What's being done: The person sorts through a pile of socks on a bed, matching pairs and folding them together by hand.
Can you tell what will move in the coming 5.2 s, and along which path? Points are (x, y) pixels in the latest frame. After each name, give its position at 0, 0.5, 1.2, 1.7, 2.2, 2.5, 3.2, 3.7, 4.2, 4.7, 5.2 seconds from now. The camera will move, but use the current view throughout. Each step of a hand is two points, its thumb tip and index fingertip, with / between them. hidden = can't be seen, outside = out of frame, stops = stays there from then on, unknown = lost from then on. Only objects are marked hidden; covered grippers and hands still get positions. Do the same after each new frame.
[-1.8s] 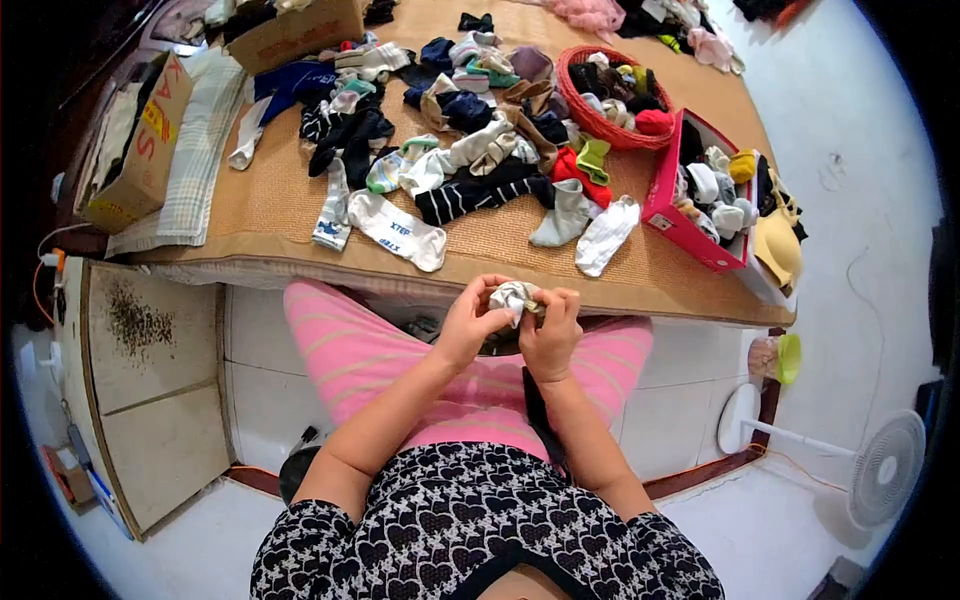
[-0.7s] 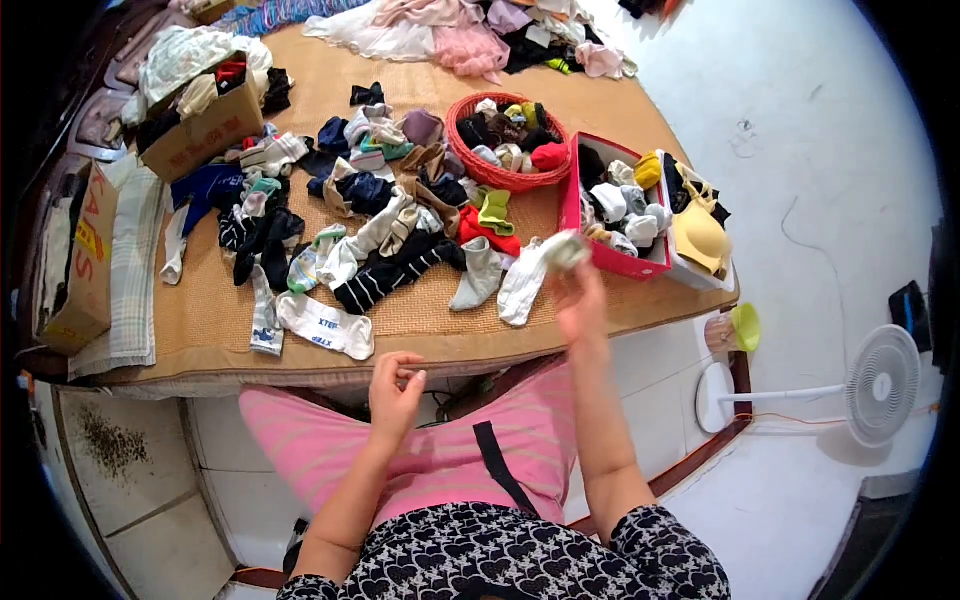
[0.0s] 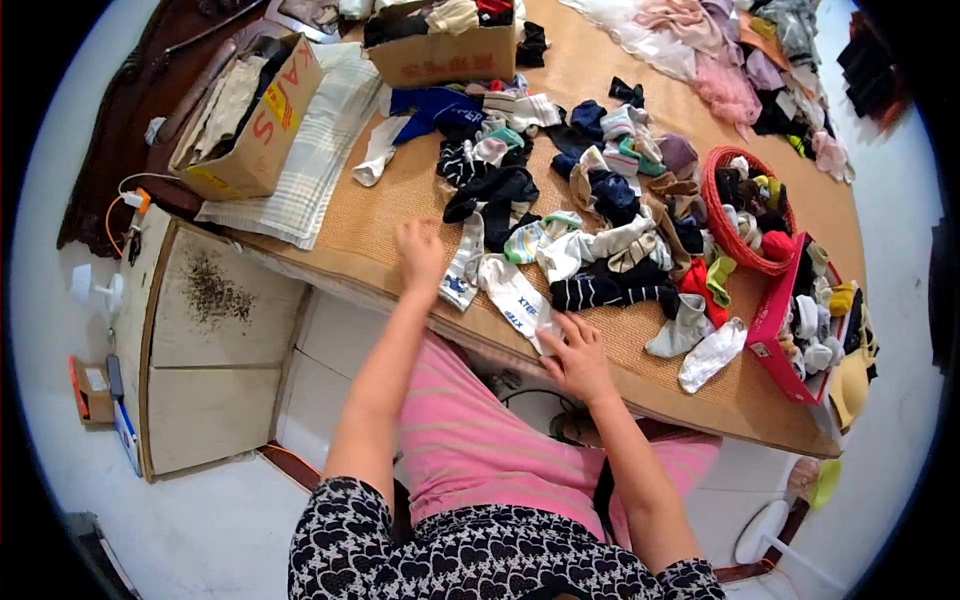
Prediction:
white XTEP sock: (518, 300) (518, 300) (531, 309) (619, 323) (619, 323) (619, 323) (619, 323) (614, 321) (673, 381) (571, 370) (575, 368)
white XTEP sock: (378, 150) (383, 150) (478, 316) (565, 386) (611, 393) (622, 397) (597, 392) (564, 360) (573, 365) (564, 363) (572, 361)
left hand: (430, 234)/(428, 221) (397, 189)/(383, 172) (456, 292)/(470, 280) (549, 357)/(583, 352) (563, 366)/(583, 368) (514, 342)/(527, 347) (549, 352)/(554, 339) (518, 356)/(522, 348) (535, 361)/(543, 354) (514, 345)/(546, 353) (551, 389)/(526, 362)
right hand: (547, 357)/(545, 333) (549, 352)/(550, 324) (574, 342)/(577, 331) (644, 378)/(641, 361) (662, 380)/(646, 372) (721, 394)/(708, 381) (651, 383)/(638, 381) (642, 362)/(651, 357) (679, 373)/(683, 376) (621, 341)/(628, 343) (625, 341)/(628, 343)

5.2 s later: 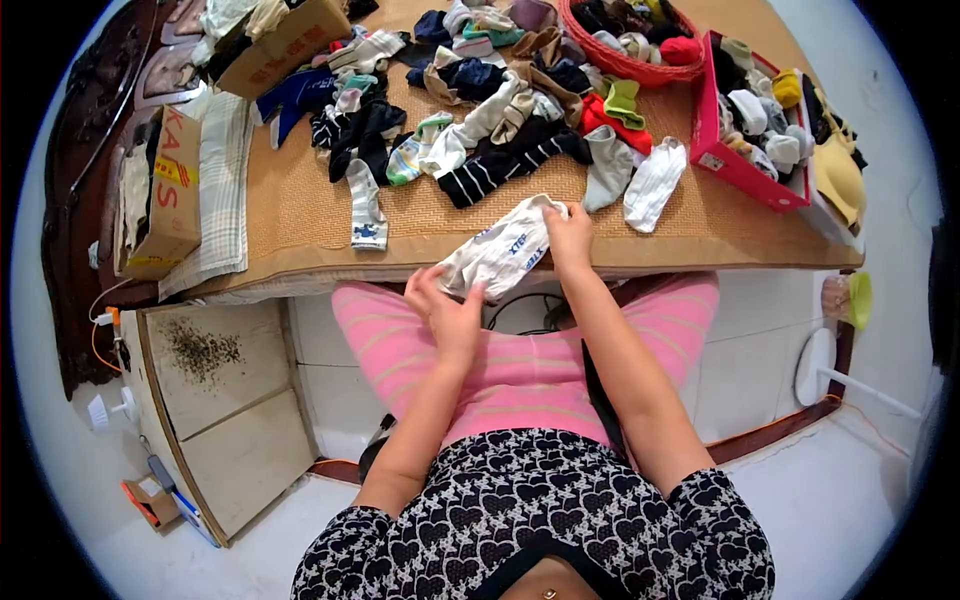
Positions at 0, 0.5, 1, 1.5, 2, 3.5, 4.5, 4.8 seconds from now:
white XTEP sock: (502, 255) (500, 255) (497, 253) (501, 262) (514, 275) (537, 289) (535, 303) (541, 312)
white XTEP sock: (487, 247) (494, 249) (489, 248) (500, 259) (514, 271) (540, 287) (536, 301) (541, 311)
left hand: (478, 284)/(436, 268) (464, 275)/(449, 274) (463, 273)/(439, 261) (495, 277)/(516, 269) (515, 288)/(525, 275) (539, 319)/(537, 277) (534, 314)/(524, 255) (541, 313)/(531, 266)
right hand: (545, 207)/(554, 208) (535, 210)/(548, 214) (529, 226)/(541, 222) (517, 332)/(510, 320) (530, 305)/(535, 276) (555, 312)/(560, 279) (558, 313)/(548, 299) (556, 332)/(540, 305)

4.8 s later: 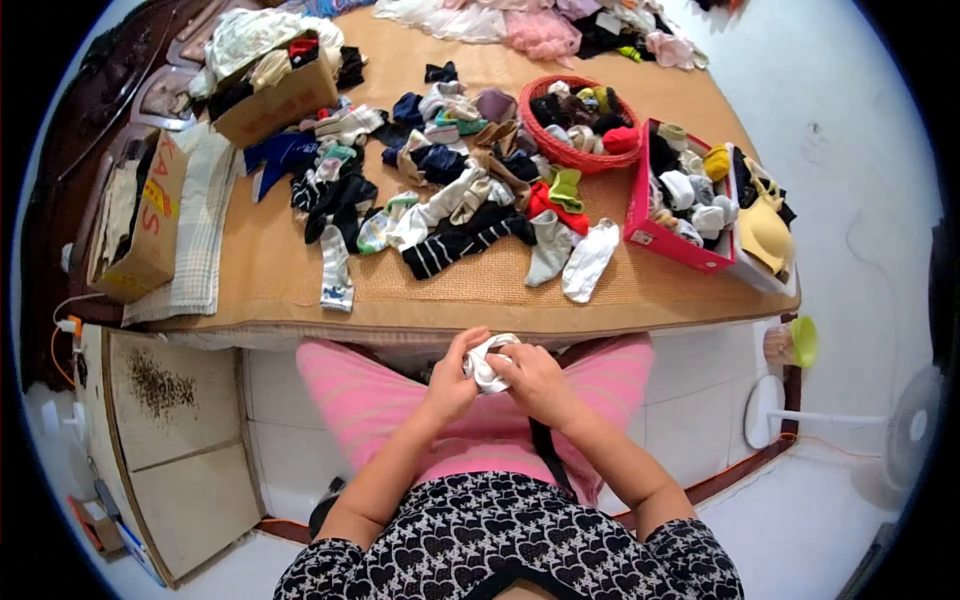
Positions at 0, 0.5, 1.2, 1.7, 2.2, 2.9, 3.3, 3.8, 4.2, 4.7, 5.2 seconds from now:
white XTEP sock: (490, 363) (501, 366) (505, 337) (515, 343) (711, 189) stops
white XTEP sock: (490, 363) (501, 366) (505, 337) (515, 343) (711, 189) stops
striped sock with green toe: (381, 223) (381, 223) (381, 223) (381, 223) (381, 223) (381, 223) (381, 223) (381, 223) (386, 218) (328, 273) (311, 260)
left hand: (490, 367)/(482, 328) (487, 362)/(509, 350) (517, 348)/(504, 336) (514, 355)/(499, 349) (553, 349)/(557, 324) (599, 373)/(589, 351) (584, 369)/(578, 347) (407, 215)/(397, 192) (377, 216)/(375, 233) (311, 258)/(308, 257) (348, 267)/(333, 266)
right hand: (503, 384)/(489, 359) (517, 369)/(511, 340) (524, 352)/(524, 325) (518, 358)/(522, 315) (608, 235)/(614, 225) (548, 261)/(548, 258) (550, 264)/(551, 261) (540, 272)/(540, 269) (539, 273)/(538, 270) stops

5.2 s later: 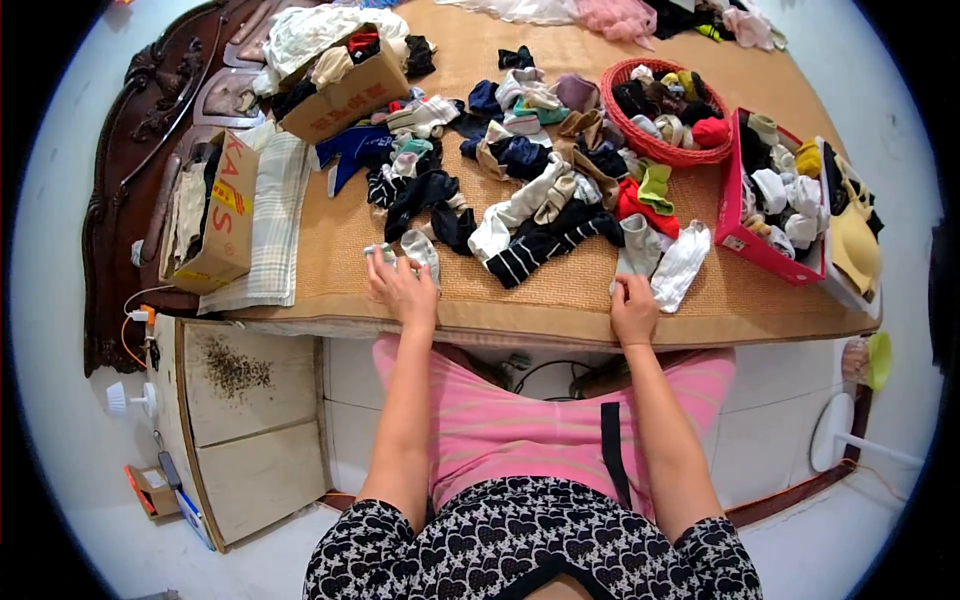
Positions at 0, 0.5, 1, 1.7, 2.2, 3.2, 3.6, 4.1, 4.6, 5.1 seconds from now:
grey striped sock with blue figure: (422, 252) (434, 279) (536, 170) (488, 228) stops
striped sock with green toe: (387, 261) (395, 275) (416, 281) stops
teal sock with yellow label: (413, 147) (413, 147) (413, 147) (413, 147) (424, 146) (536, 136) (585, 154) (574, 287) (570, 308) (591, 314)
teal sock with yellow label: (545, 115) (545, 115) (545, 115) (545, 115) (545, 115) (546, 124) (574, 211) (540, 333) (554, 377) (546, 370)
striped sock with green toe: (537, 99) (537, 99) (537, 99) (537, 99) (537, 99) (541, 99) (598, 181) (563, 361) hidden hidden
left hand: (426, 268)/(410, 267) (434, 271)/(415, 269) (524, 195)/(529, 166) (456, 161)/(451, 165) (423, 151)/(415, 147) (532, 109)/(524, 110) (554, 167)/(560, 165) (544, 287)/(552, 279) (547, 292)/(544, 288) (563, 317)/(561, 303)
right hand: (621, 285)/(622, 278) (621, 285)/(622, 280) (620, 284)/(621, 279) (620, 283)/(620, 276) (615, 281)/(616, 274) (617, 283)/(619, 280) (619, 282)/(622, 279) (581, 312)/(577, 294) (561, 330)/(557, 318) (593, 329)/(587, 331)

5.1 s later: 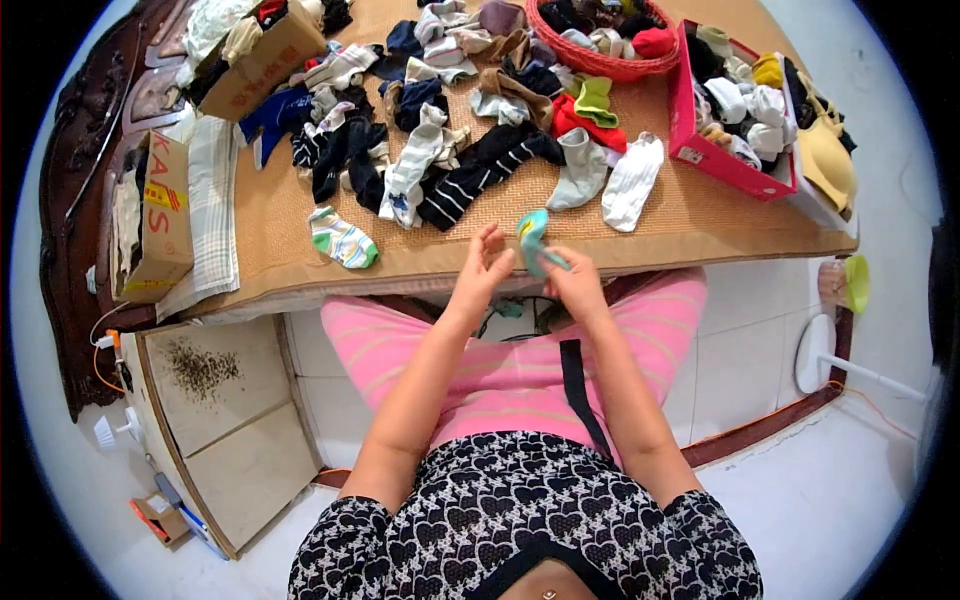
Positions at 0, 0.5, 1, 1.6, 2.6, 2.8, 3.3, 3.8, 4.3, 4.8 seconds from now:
teal sock with yellow label: (534, 242) (520, 258) (513, 249) (524, 259) (512, 246) (534, 235) (563, 286) (560, 297) (598, 248) (519, 304)
teal sock with yellow label: (510, 309) (510, 309) (510, 309) hidden (491, 360) (499, 262) (490, 174) (494, 167) (535, 271) (527, 309)
striped sock with green toe: hidden hidden hidden hidden (463, 371) (478, 296) (420, 225) (339, 233) stops
left hand: (503, 248)/(501, 233) (489, 288)/(487, 297) (491, 322)/(492, 321) (476, 379)/(476, 377) (483, 364)/(497, 357) (492, 275)/(502, 248) (397, 219)/(384, 197) (499, 172)/(470, 161) (529, 266)/(533, 263) (517, 299)/(541, 295)
right hand: (539, 258)/(534, 260) (552, 234)/(564, 233) (551, 235)/(558, 235) (565, 243)/(562, 242) (552, 236)/(558, 234) (554, 231)/(565, 234) (602, 278)/(595, 288) (587, 280)/(578, 284) (589, 271)/(601, 257) (554, 327)/(536, 299)

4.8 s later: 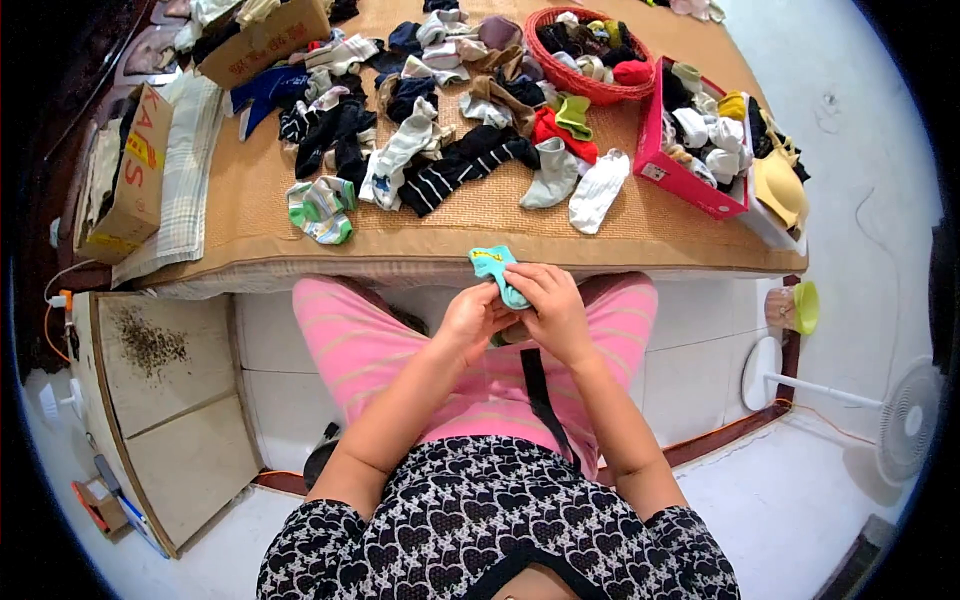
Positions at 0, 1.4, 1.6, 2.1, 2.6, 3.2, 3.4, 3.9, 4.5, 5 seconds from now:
teal sock with yellow label: (499, 274) (525, 262) (504, 278) (515, 282) (513, 298) (534, 307) (529, 321) (512, 304) (421, 361) (424, 294)
teal sock with yellow label: (502, 285) (520, 272) (504, 283) (515, 287) (513, 301) (535, 307) (530, 320) (512, 305) (415, 367) (420, 299)
left hand: (492, 278)/(513, 277) (485, 258)/(534, 280) (508, 286)/(525, 281) (516, 294)/(521, 277) (508, 297)/(518, 268) (514, 310)/(522, 301) (523, 331)/(531, 292) (511, 304)/(501, 285) (394, 364)/(390, 341) (411, 315)/(415, 297)
right hand: (526, 305)/(513, 275) (535, 306)/(521, 293) (526, 325)/(517, 307) (533, 304)/(548, 274) (539, 314)/(531, 301) (541, 312)/(544, 301) (539, 316)/(532, 308) (529, 327)/(517, 299) (423, 367)/(413, 327) (438, 342)/(425, 272)

